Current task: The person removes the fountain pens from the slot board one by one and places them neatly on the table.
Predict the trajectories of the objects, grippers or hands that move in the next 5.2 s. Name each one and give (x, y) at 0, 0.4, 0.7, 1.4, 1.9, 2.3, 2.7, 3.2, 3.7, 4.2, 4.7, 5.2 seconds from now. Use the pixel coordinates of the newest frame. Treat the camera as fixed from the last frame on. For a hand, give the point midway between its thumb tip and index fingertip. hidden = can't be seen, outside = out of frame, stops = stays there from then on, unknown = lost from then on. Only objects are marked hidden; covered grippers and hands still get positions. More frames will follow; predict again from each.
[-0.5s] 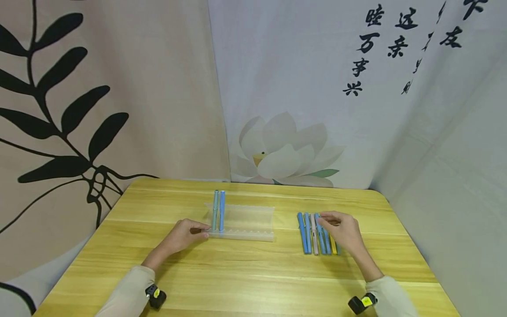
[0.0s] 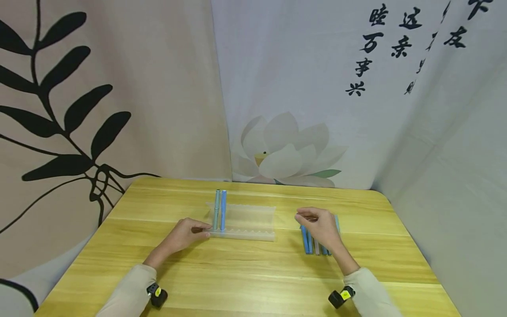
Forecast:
blue fountain pen: (223, 211) (223, 211) (223, 211) (223, 211) (223, 211) (223, 211) (223, 211) (223, 211) (224, 209) (226, 206) (232, 206) (245, 208)
right hand: (291, 214) (274, 213) (262, 212) (236, 217) (226, 219) (219, 219) (217, 220) (218, 220) (218, 217) (220, 212) (226, 213) (238, 215)

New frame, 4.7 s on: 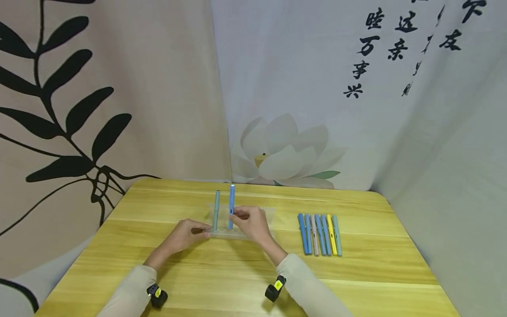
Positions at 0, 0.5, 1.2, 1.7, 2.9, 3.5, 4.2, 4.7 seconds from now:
blue fountain pen: (231, 207) (245, 209) (260, 209) (274, 209) (309, 214) (325, 217) (343, 223) (349, 228)
right hand: (226, 214) (238, 216) (253, 215) (267, 214) (303, 220) (320, 223) (338, 227) (344, 234)

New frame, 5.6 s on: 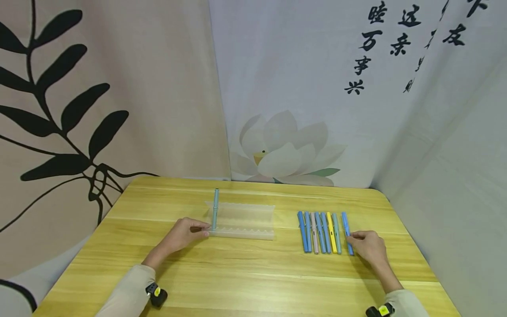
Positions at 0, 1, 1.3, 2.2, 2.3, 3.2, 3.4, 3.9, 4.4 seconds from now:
right hand: (343, 237) (337, 225) (325, 218) (284, 210) (280, 210) (242, 217) (236, 219) (224, 219) (216, 216)

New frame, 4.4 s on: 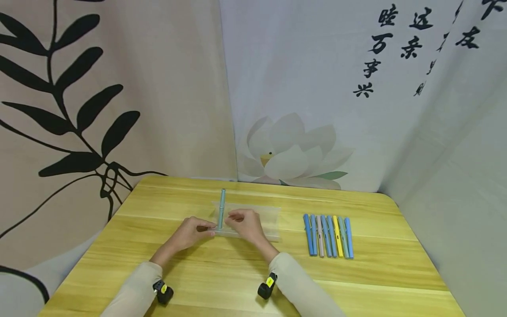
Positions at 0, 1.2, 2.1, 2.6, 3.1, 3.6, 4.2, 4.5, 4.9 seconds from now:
light teal fountain pen: (222, 210) (222, 210) (226, 204) (236, 205) (250, 203) (266, 204) (287, 206) (297, 206) (309, 209)
right hand: (223, 216) (216, 219) (220, 211) (230, 211) (244, 211) (260, 211) (280, 213) (290, 213) (302, 217)

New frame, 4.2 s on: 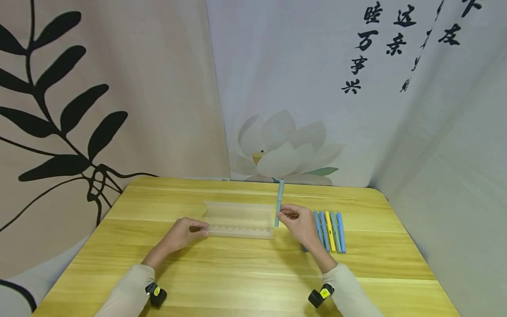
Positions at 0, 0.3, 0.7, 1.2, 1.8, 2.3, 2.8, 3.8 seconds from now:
light teal fountain pen: (279, 203) (289, 204) (301, 206) (318, 211) (338, 216) (348, 220) (353, 225) (351, 233)
right hand: (273, 211) (282, 210) (295, 215) (313, 218) (332, 222) (343, 225) (349, 232) (347, 237)

